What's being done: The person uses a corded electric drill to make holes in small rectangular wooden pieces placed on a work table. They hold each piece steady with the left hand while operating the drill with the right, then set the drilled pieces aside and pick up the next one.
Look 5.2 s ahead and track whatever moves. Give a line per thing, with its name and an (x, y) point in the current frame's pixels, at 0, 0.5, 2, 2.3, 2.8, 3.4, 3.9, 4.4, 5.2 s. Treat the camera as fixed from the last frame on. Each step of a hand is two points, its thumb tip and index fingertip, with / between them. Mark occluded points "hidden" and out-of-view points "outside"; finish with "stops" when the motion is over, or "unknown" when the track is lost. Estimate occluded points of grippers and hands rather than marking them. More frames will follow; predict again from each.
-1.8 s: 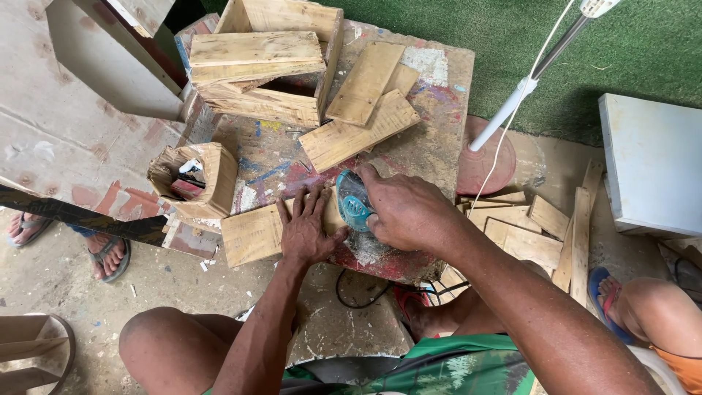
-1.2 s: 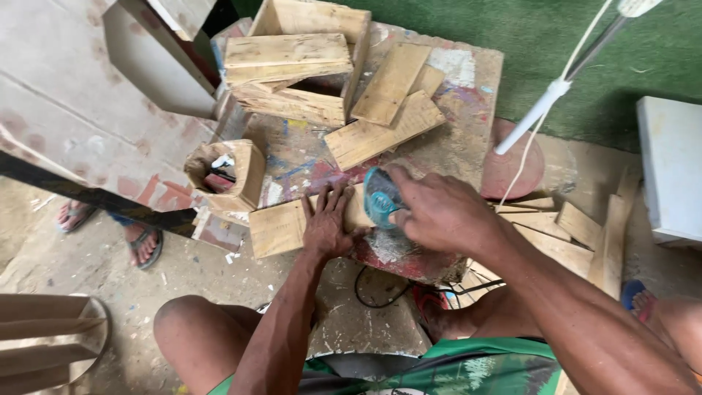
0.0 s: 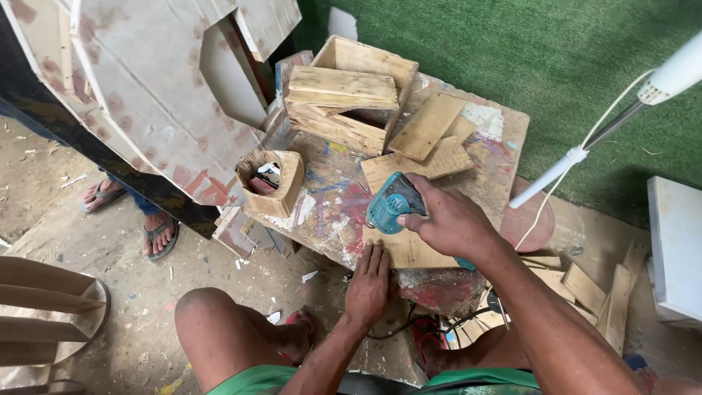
teal corded electric drill: (396, 204) (387, 207) (379, 206) (378, 208) (370, 204) (400, 181) (387, 200) (380, 195) (374, 191)
left hand: (386, 278)/(388, 254) (383, 272)/(386, 253) (391, 276)/(391, 255) (391, 278)/(391, 257) (402, 279)/(397, 256) (387, 251)/(389, 233) (402, 270)/(401, 246) stops
right hand: (406, 215)/(406, 173) (393, 221)/(394, 179) (392, 220)/(395, 186) (392, 223)/(395, 190) (387, 220)/(380, 183) (411, 209)/(414, 147) (395, 215)/(396, 173) (389, 209)/(389, 170) (386, 204)/(388, 171)

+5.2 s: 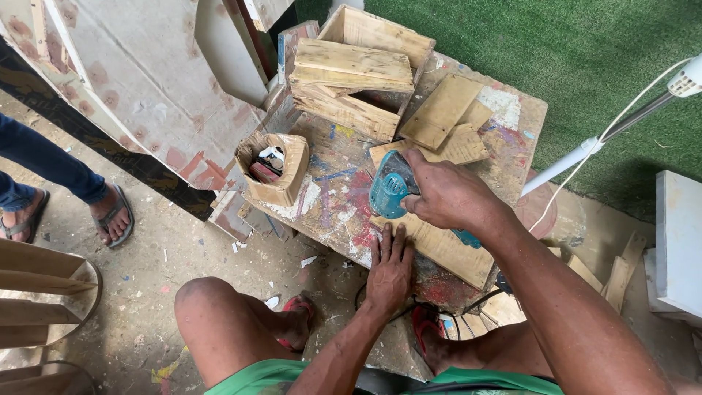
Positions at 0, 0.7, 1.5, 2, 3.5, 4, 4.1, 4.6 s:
teal corded electric drill: (393, 187) (397, 191) (391, 194) (391, 195) (528, 200) (526, 234) (523, 231) (506, 225)
small rectangular wooden plank: (434, 241) (434, 241) (432, 242) (431, 246) (429, 237) (426, 240) (422, 239) (382, 212)
left hand: (412, 266)/(411, 242) (416, 268)/(413, 240) (415, 268)/(413, 240) (412, 268)/(409, 242) (408, 266)/(413, 237) (414, 244)/(432, 222) (420, 258)/(441, 216) (393, 243)/(405, 185)
right hand: (407, 202)/(408, 164) (412, 207)/(412, 168) (408, 209)/(409, 173) (405, 211)/(409, 181) (550, 214)/(540, 201) (542, 245)/(534, 242) (540, 241)/(533, 240) (511, 236)/(506, 235)

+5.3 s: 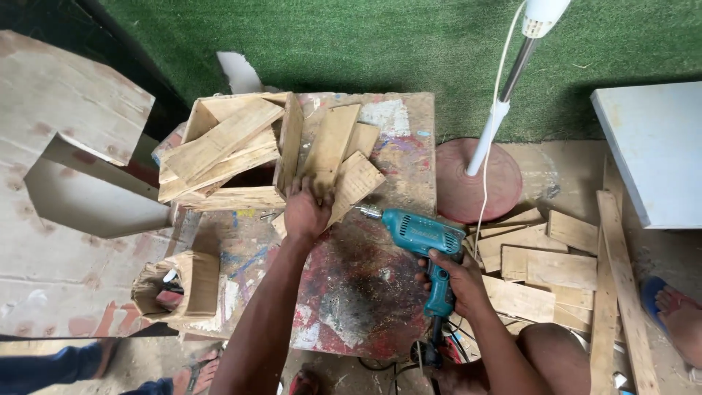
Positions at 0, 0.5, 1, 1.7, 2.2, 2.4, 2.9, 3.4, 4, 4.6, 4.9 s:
teal corded electric drill: (426, 241) (427, 239) (424, 239) (422, 239) (418, 261) (401, 271) (349, 269) (340, 268) (318, 256) stops
small rectangular wooden plank: (327, 150) (329, 154) (310, 308) (295, 302) (298, 299) (297, 301) stops
left hand: (335, 191)/(316, 177) (343, 199)/(310, 185) (270, 379)/(270, 322) (352, 327)/(327, 274) (349, 312)/(320, 269) (349, 313)/(320, 268) (347, 319)/(323, 273) (348, 317)/(325, 272) (350, 314)/(334, 273) (351, 314)/(327, 272) (350, 314)/(327, 272)
right hand: (427, 252)/(433, 246) (428, 250)/(434, 245) (426, 250)/(426, 245) (424, 252)/(427, 242) (426, 283)/(436, 262) (410, 291)/(424, 261) (360, 286)/(358, 235) (349, 286)/(344, 235) (324, 271)/(321, 220) (326, 269)/(329, 225) (324, 270)/(329, 230)

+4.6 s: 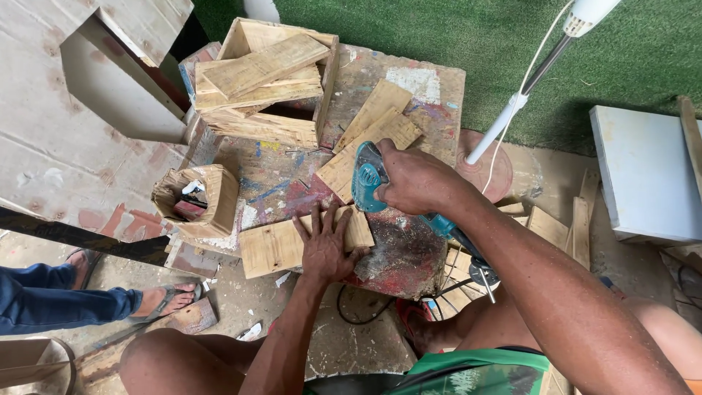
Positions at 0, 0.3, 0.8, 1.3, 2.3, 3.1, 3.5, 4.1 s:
teal corded electric drill: (371, 179) (369, 179) (377, 179) (372, 184) (390, 184) (389, 216) (380, 217) (376, 218)
right hand: (379, 191)/(383, 154) (377, 192)/(382, 159) (385, 190)/(389, 157) (381, 195)/(383, 158) (397, 214)/(396, 153) (402, 232)/(397, 183) (393, 235)/(391, 188) (389, 233)/(391, 194)

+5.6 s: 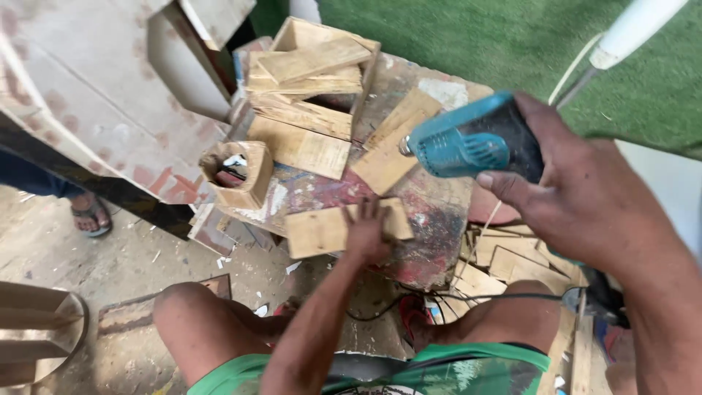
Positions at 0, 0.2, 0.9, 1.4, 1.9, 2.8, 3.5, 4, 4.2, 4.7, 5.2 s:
teal corded electric drill: (479, 143) (446, 174) (342, 186) (333, 187) (327, 187) (328, 184) (324, 190) (328, 185) (327, 187) (359, 166) (350, 183)
small rectangular wooden plank: (349, 227) (376, 225) (355, 222) (351, 221) (354, 218) (355, 216) (360, 215) (377, 227) (374, 221) (372, 214) (375, 214)
left hand: (396, 245)/(391, 205) (421, 236)/(429, 217) (346, 252)/(335, 233) (347, 250)/(335, 234) (347, 250)/(335, 235) (348, 251)/(335, 236) (347, 249)/(335, 234) (351, 248)/(343, 231) (351, 248)/(344, 228) (349, 225)/(344, 215) (382, 254)/(369, 229)
right hand: (486, 184)/(512, 98) (458, 208)/(470, 134) (353, 201)/(352, 158) (344, 200)/(341, 157) (341, 199)/(339, 157) (340, 197)/(340, 160) (340, 202)/(338, 166) (337, 204)/(337, 173) (339, 203)/(341, 172) (364, 187)/(371, 131) (361, 195)/(363, 155)

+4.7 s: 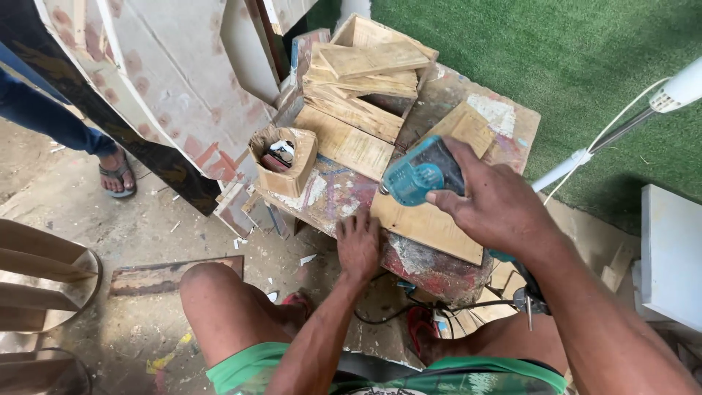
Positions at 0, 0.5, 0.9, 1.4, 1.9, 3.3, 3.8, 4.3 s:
teal corded electric drill: (424, 174) (403, 188) (401, 187) (392, 183) (388, 187) (504, 159) (509, 234) (499, 240)
small rectangular wooden plank: (430, 224) (428, 224) (426, 222) (426, 224) (420, 223) (425, 223) (440, 220) (448, 122)
left hand: (382, 228)/(378, 218) (411, 262)/(401, 236) (410, 261)/(403, 231) (409, 263)/(402, 233) (407, 267)/(400, 234) (398, 252)/(398, 227) (416, 245)/(437, 209) (397, 181)/(404, 135)
right hand: (428, 196)/(441, 141) (415, 202)/(419, 163) (410, 201)/(414, 163) (405, 199)/(408, 159) (400, 202)/(405, 164) (511, 177)/(534, 139) (531, 251)/(508, 246) (518, 252)/(498, 248)

